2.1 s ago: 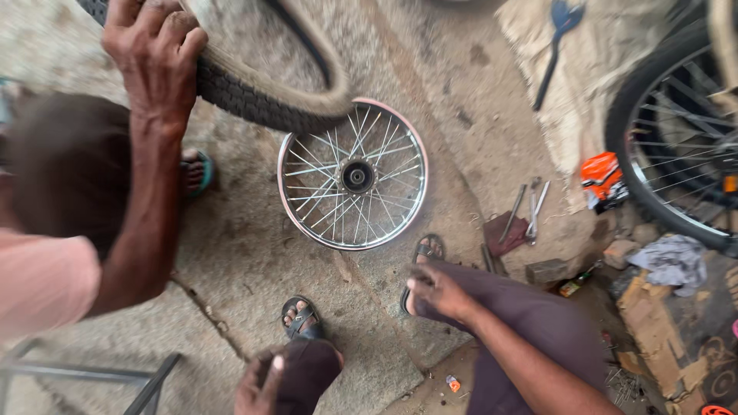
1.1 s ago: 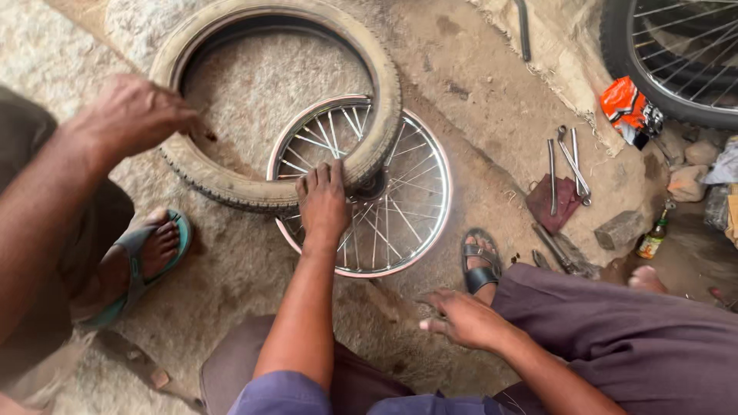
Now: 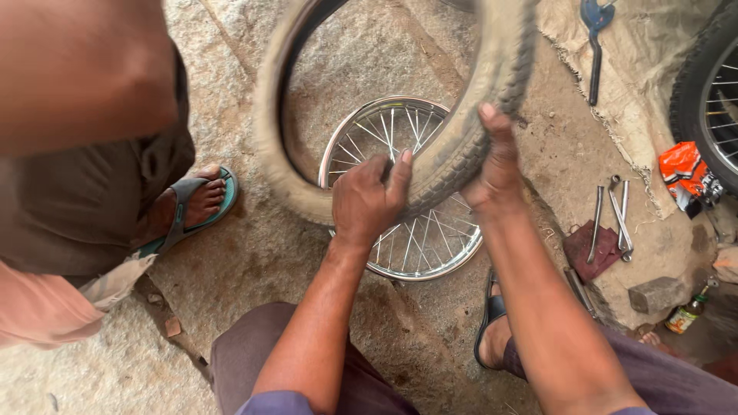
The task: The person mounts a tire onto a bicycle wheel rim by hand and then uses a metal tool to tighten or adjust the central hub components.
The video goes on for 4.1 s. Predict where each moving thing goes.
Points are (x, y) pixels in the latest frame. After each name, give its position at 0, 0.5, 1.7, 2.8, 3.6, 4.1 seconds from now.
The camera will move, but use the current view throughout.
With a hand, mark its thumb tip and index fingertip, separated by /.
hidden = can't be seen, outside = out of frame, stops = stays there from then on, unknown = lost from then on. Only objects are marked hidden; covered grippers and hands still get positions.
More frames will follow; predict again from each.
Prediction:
dusty rubber tire: (394, 81) (719, 136) (502, 101) (639, 79) (541, 129) (542, 155)
left hand: (409, 159)/(391, 185) (431, 132)/(422, 119) (375, 104)/(391, 82) (399, 134)/(390, 122) (478, 263)/(465, 154) (478, 267)/(461, 158)
right hand: (488, 114)/(469, 96) (728, 154)/(731, 114) (565, 194)/(589, 170) (653, 135)/(711, 113) (589, 126)/(556, 112) (598, 147)/(561, 129)

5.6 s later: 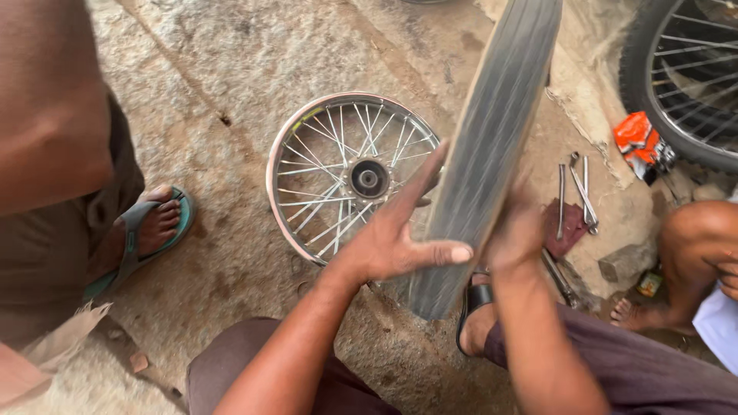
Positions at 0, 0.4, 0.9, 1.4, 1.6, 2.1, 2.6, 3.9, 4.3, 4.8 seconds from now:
dusty rubber tire: (490, 144) (454, 160) (436, 153) (445, 168) (464, 168) (456, 182) (382, 178) (357, 167) (357, 177) (353, 181)
left hand: (469, 263)/(433, 146) (430, 241)/(383, 130) (424, 210)/(384, 117) (421, 231)/(379, 128) (432, 260)/(400, 145) (413, 274)/(383, 164) (335, 218)/(290, 142) (281, 219)/(230, 217) (278, 230)/(217, 213) (287, 230)/(212, 224)
right hand: (512, 181)/(484, 158) (448, 167)/(419, 158) (457, 164)/(426, 155) (442, 302)/(428, 281) (482, 237)/(483, 235) (441, 329)/(430, 303) (485, 261)/(485, 248) (454, 189)/(493, 162) (443, 187)/(488, 172) (441, 184)/(482, 172)

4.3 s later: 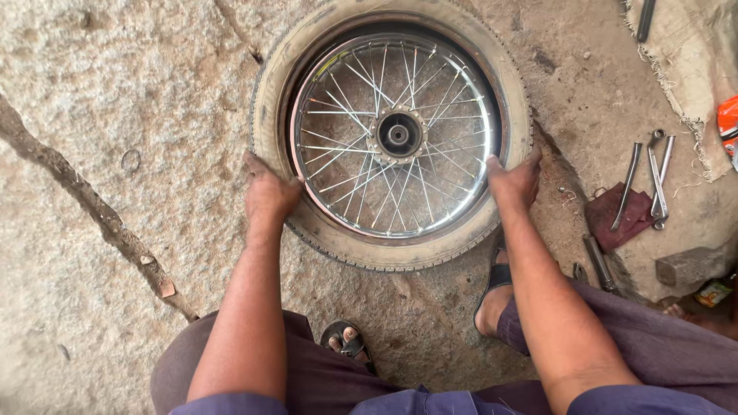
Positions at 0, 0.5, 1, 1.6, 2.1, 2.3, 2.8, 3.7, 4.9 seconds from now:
dusty rubber tire: (392, 133) (387, 136) (388, 139) (382, 145) (397, 140) (393, 138) (388, 146) (370, 131) (387, 157)
flat-tipped metal tire lever: (663, 175) (663, 175) (663, 175) (663, 175) (663, 175) (663, 175) (663, 175) (689, 144) hidden
left hand: (301, 179)/(239, 153) (310, 180)/(233, 164) (309, 163)/(245, 131) (300, 155)/(276, 110) (302, 146)/(257, 98) (300, 145)/(254, 103) (302, 135)/(255, 101) (300, 174)/(247, 157) (294, 175)/(236, 172)
right hand: (488, 157)/(543, 147) (486, 154)/(537, 145) (484, 189)/(529, 197) (397, 235)/(421, 239) (463, 129)/(501, 85) (482, 111)/(534, 52) (478, 120)/(530, 79) (698, 151)/(699, 149) (652, 3)/(651, 15)

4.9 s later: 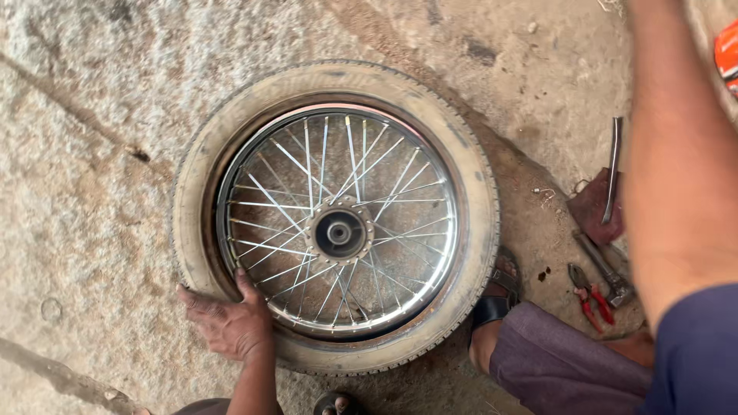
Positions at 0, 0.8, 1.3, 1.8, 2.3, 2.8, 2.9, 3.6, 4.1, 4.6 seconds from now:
dusty rubber tire: (337, 219) (322, 223) (302, 219) (297, 231) (307, 253) (310, 252) (316, 246) (315, 233) (321, 214) (310, 230)
flat-tipped metal tire lever: hidden outside (437, 272) (417, 269) hidden hidden hidden (178, 70) (349, 8) (381, 66)
left hand: (238, 274)/(171, 294) (225, 263)/(158, 282) (222, 263)/(151, 278) (230, 271)/(150, 271) (237, 290)/(154, 296) (224, 283)/(156, 295) (227, 284)/(164, 294) (212, 266)/(144, 273) (214, 253)/(147, 261) (203, 255)/(123, 257)
right hand: outside (402, 29)/(426, 44) (429, 299)/(450, 287) (424, 297)/(429, 284) (336, 59)/(325, 36) outside (271, 31)/(275, 26) (156, 92)/(166, 84) (354, 35)/(350, 4) (383, 104)/(400, 91)

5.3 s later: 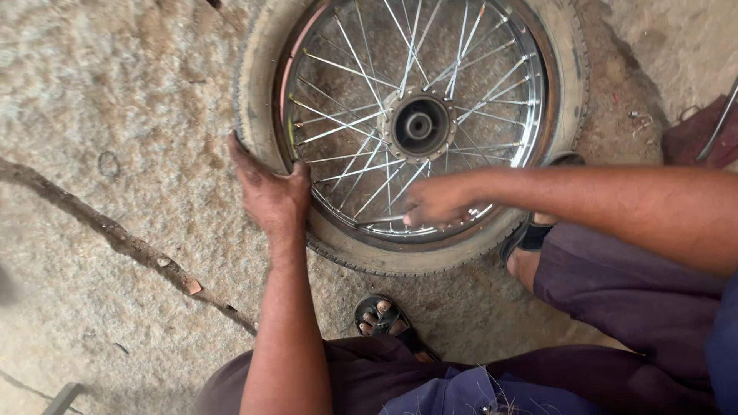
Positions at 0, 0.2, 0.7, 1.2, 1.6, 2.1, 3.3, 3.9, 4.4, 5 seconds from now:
dusty rubber tire: (412, 115) (411, 125) (408, 136) (392, 123) (390, 134) (394, 132) (372, 120) (382, 113) (371, 122) (374, 121)
chrome spoked wheel rim: (416, 121) (416, 121) (414, 144) (404, 135) (402, 140) (405, 135) (385, 125) (399, 111) (387, 120) (391, 122)
flat-tipped metal tire lever: (392, 219) (408, 231) (390, 247) (375, 261) (386, 272) (343, 235) (395, 263) (348, 242) (383, 243) (392, 245)
left hand: (302, 167)/(226, 134) (303, 170)/(229, 141) (304, 172)/(227, 145) (313, 163)/(231, 143) (303, 160)/(226, 144) (305, 139)/(218, 112) (294, 161)/(217, 136) (286, 124)/(216, 112) (275, 131)/(204, 126) (279, 128)/(210, 124)
right hand: (402, 222)/(402, 217) (426, 229)/(430, 231) (397, 257)/(408, 252) (383, 280)/(383, 288) (386, 287)/(405, 295) (337, 259)/(356, 277) (399, 286)/(407, 282) (337, 261)/(358, 273) (410, 266)/(400, 243) (411, 235)/(425, 212)

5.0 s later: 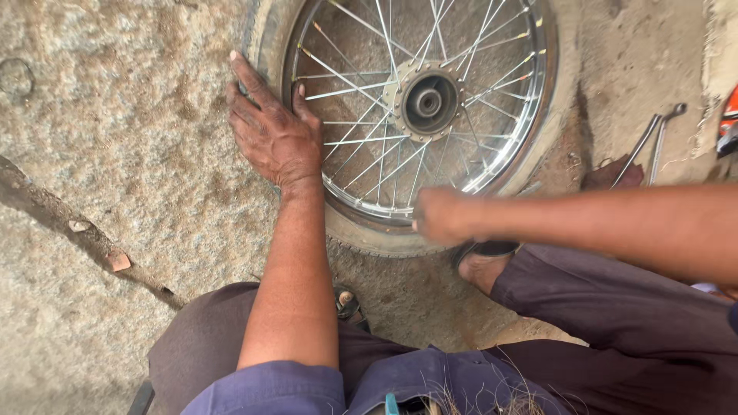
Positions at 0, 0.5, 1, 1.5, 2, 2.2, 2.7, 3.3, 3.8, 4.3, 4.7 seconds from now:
dusty rubber tire: (413, 92) (403, 91) (400, 81) (403, 93) (407, 89) (399, 86) (393, 88) (378, 82) (427, 76) (442, 56) (509, 85)
chrome spoked wheel rim: (423, 99) (416, 97) (411, 90) (412, 96) (421, 93) (413, 89) (408, 90) (399, 88) (435, 65) (451, 40) (506, 58)
flat-tipped metal tire lever: (392, 232) (394, 236) (387, 248) (367, 244) (423, 219) (421, 212) hidden hidden outside outside outside
left hand: (298, 83)/(228, 55) (293, 83)/(225, 61) (295, 78)/(220, 56) (293, 86)/(220, 39) (291, 92)/(217, 51) (289, 92)/(213, 52) (289, 90)/(209, 51) (287, 92)/(207, 56) (252, 112)/(283, 129) outside/(145, 2) outside
right hand: (413, 223)/(425, 202) (403, 247)/(407, 253) (385, 276)/(398, 266) (370, 263)/(378, 260) (445, 236)/(430, 216) (428, 220)/(421, 208) (416, 222)/(423, 214) (477, 175)/(485, 187) outside outside outside

